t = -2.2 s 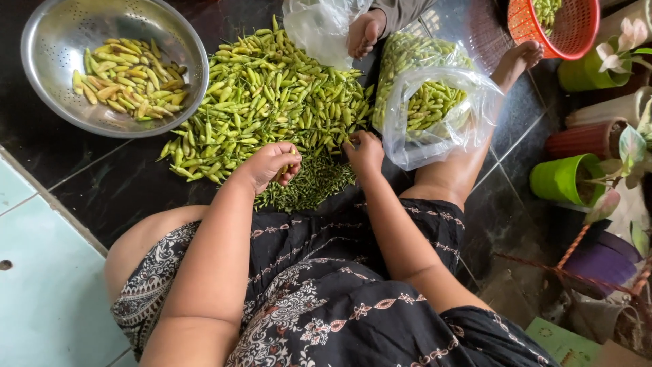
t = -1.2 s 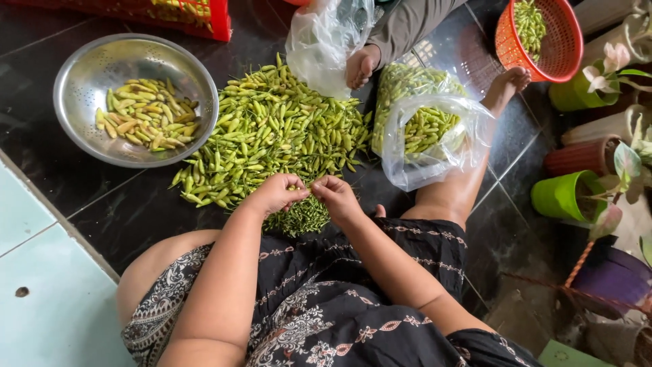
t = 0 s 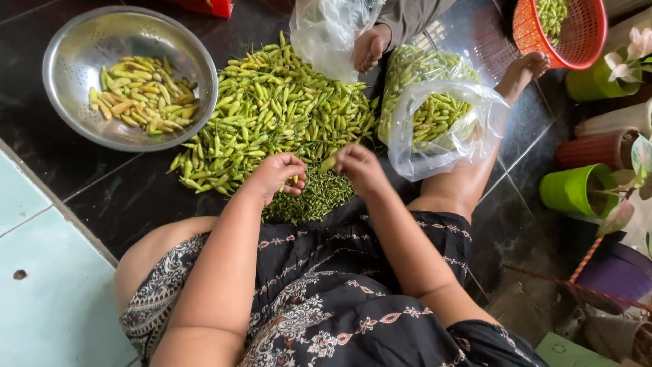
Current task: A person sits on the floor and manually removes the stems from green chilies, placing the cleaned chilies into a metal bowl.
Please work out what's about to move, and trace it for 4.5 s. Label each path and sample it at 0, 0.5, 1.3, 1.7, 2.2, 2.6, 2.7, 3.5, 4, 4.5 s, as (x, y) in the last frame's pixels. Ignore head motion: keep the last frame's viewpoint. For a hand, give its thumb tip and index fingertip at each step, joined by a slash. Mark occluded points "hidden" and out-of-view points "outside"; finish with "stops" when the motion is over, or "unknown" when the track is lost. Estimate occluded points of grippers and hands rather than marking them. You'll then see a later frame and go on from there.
handful of green chilies: (292, 180) (292, 180) (292, 180) (290, 180) (294, 177) (287, 174) (288, 179) (294, 181) (289, 172) (284, 163)
green chili: (327, 164) (314, 183) hidden hidden hidden hidden hidden hidden hidden hidden
green chili: hidden hidden hidden (333, 159) (310, 182) hidden hidden hidden hidden hidden
green chili: hidden hidden hidden hidden hidden hidden hidden (324, 170) (310, 174) hidden
left hand: (305, 169)/(305, 168) (315, 186)/(311, 186) (307, 165)/(304, 165) (309, 165)/(304, 165) (313, 182)/(309, 180) (300, 180)/(299, 179) (302, 176)/(300, 176) (314, 174)/(312, 170) (310, 174)/(305, 174) (288, 153)/(287, 149)
right hand: (339, 157)/(338, 156) (316, 180)/(320, 183) (347, 146)/(350, 141) (340, 169)/(343, 161) (317, 186)/(319, 182) (320, 182)/(325, 176) (319, 185)/(326, 170) (332, 181)/(334, 178) (318, 178)/(320, 179) (339, 169)/(342, 163)

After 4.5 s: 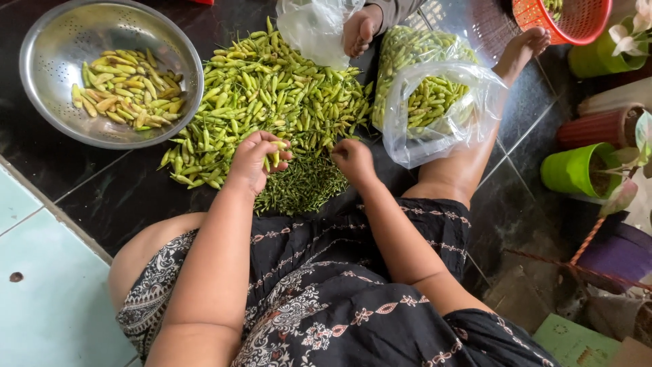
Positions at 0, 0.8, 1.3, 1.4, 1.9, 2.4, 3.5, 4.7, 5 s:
handful of green chilies: (273, 155) (285, 167) (282, 169) (282, 168) (286, 169) (289, 177) (285, 166) (285, 165) (281, 161)
green chili: hidden hidden hidden hidden (316, 158) (313, 173) hidden hidden hidden
left hand: (276, 145)/(275, 141) (292, 149)/(295, 153) (300, 158)/(296, 156) (301, 159)/(297, 156) (305, 166)/(305, 158) (310, 178)/(307, 174) (301, 162)/(300, 158) (304, 167)/(299, 162) (297, 155)/(297, 151)
right hand: (332, 158)/(335, 152) (329, 152)/(326, 142) (330, 157)/(337, 158) (332, 158)/(339, 156) (329, 166)/(330, 164) (323, 171)/(325, 174) (333, 153)/(336, 149) (312, 166)/(314, 164) (336, 161)/(336, 154)

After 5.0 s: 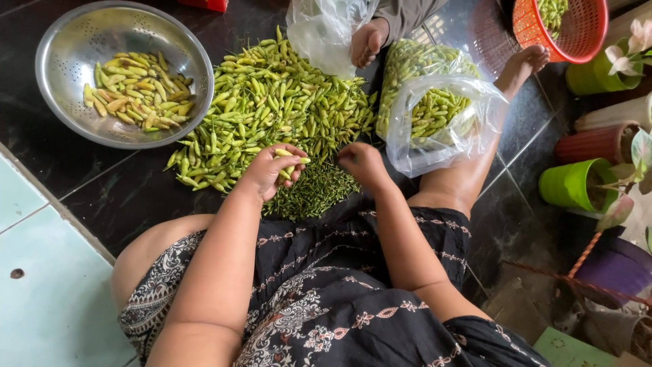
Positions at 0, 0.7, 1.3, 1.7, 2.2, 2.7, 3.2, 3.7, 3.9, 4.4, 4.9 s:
handful of green chilies: (286, 163) (288, 167) (292, 171) (291, 169) (288, 165) (288, 166) (290, 169) (289, 169) (288, 170) (291, 175) (421, 114)
left hand: (302, 158)/(302, 154) (300, 162)/(301, 157) (307, 172)/(305, 166) (304, 172)/(303, 169) (303, 159)/(298, 157) (301, 159)/(296, 156) (307, 165)/(303, 162) (307, 166)/(302, 164) (307, 167)/(302, 166) (308, 170)/(302, 170) (437, 105)/(426, 102)
right hand: (339, 165)/(340, 158) (329, 158)/(330, 150) (321, 159)/(320, 163) (320, 165)/(322, 168) (333, 154)/(338, 147) (333, 141)/(333, 144) (318, 156)/(319, 155) (314, 156)/(314, 154) (325, 150)/(328, 149) (340, 231)/(336, 213) (349, 226)/(352, 212)

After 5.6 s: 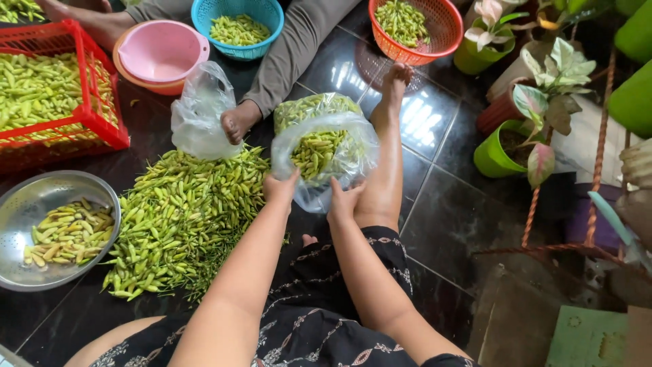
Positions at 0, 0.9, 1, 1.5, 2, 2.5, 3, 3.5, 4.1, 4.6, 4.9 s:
green chili: hidden hidden hidden hidden hidden hidden hidden hidden (262, 220) (257, 223) (236, 251)
left hand: (298, 168)/(277, 175) (273, 161)/(273, 168) (276, 171)/(274, 177) (195, 226)/(192, 220) (114, 247)/(118, 249) (123, 240)/(127, 241) (130, 238)/(134, 241) (135, 240)/(140, 240) (143, 240)/(148, 240) (152, 239)/(157, 238) (210, 256)/(206, 244)
right hand: (330, 175)/(365, 181) (362, 177)/(363, 179) (362, 176)/(377, 171) (313, 215)/(309, 211) (260, 213)/(255, 192) (269, 153)/(279, 140) (261, 167)/(269, 159) (267, 181)/(262, 176) (263, 228)/(268, 224) (264, 231)/(268, 226) (248, 250)/(247, 245)

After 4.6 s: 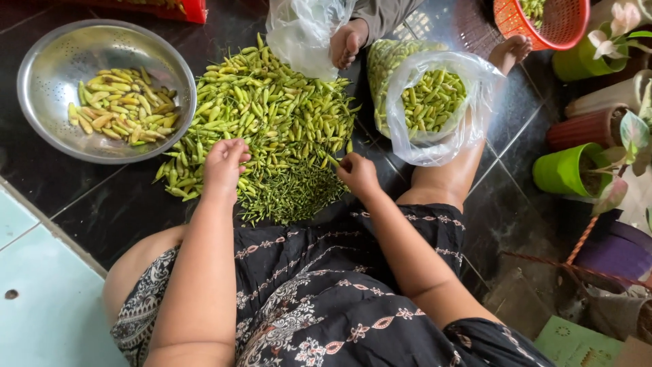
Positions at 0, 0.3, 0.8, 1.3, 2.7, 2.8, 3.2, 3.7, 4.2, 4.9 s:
green chili: (333, 161) (316, 184) (303, 192) hidden hidden hidden hidden hidden hidden hidden
green chili: hidden (360, 160) (360, 160) (360, 160) (360, 160) (360, 160) (350, 166) (336, 173) (307, 192) hidden
left hand: (242, 142)/(243, 142) (299, 181)/(293, 167) (305, 199)/(304, 196) (300, 199)/(296, 200) (297, 195)/(297, 195) (297, 193)/(297, 194) (289, 179)/(293, 181) (289, 176)/(293, 178) (309, 201)/(304, 194) (291, 174)/(293, 180)
right hand: (339, 172)/(343, 167) (330, 187)/(329, 181) (313, 194)/(316, 192) (310, 190)/(315, 192) (311, 192)/(314, 192) (310, 190)/(315, 191) (341, 174)/(343, 167) (338, 172)/(338, 169) (312, 184)/(316, 188) (344, 158)/(344, 148)

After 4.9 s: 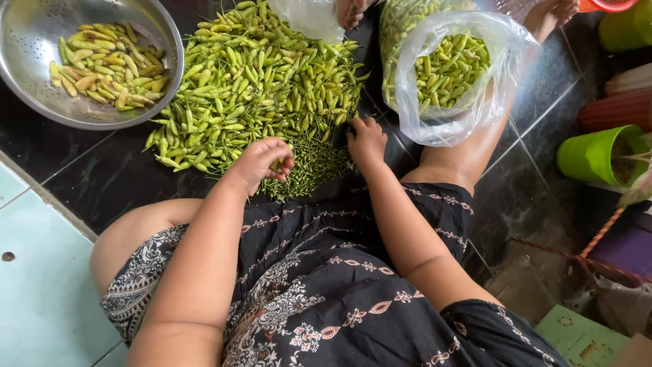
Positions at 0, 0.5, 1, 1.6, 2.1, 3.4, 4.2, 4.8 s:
handful of green chilies: (279, 163) (271, 149) (283, 160) (283, 159) (280, 156) (285, 153) (260, 143) (274, 159)
green chili: (349, 127) (344, 133) (301, 163) hidden hidden hidden hidden hidden
green chili: hidden hidden hidden hidden hidden hidden (315, 150) (301, 149)
left hand: (288, 149)/(291, 155) (283, 150)/(288, 143) (301, 169)/(298, 163) (298, 163)/(298, 163) (283, 144)/(287, 143) (302, 149)/(297, 142) (265, 134)/(263, 126) (282, 145)/(281, 140)
right hand: (348, 134)/(350, 124) (349, 141)/(356, 140) (303, 164)/(307, 162) (306, 158)/(311, 162) (334, 130)/(334, 124) (309, 146)/(312, 148) (324, 149)/(326, 147) (313, 155)/(314, 149)

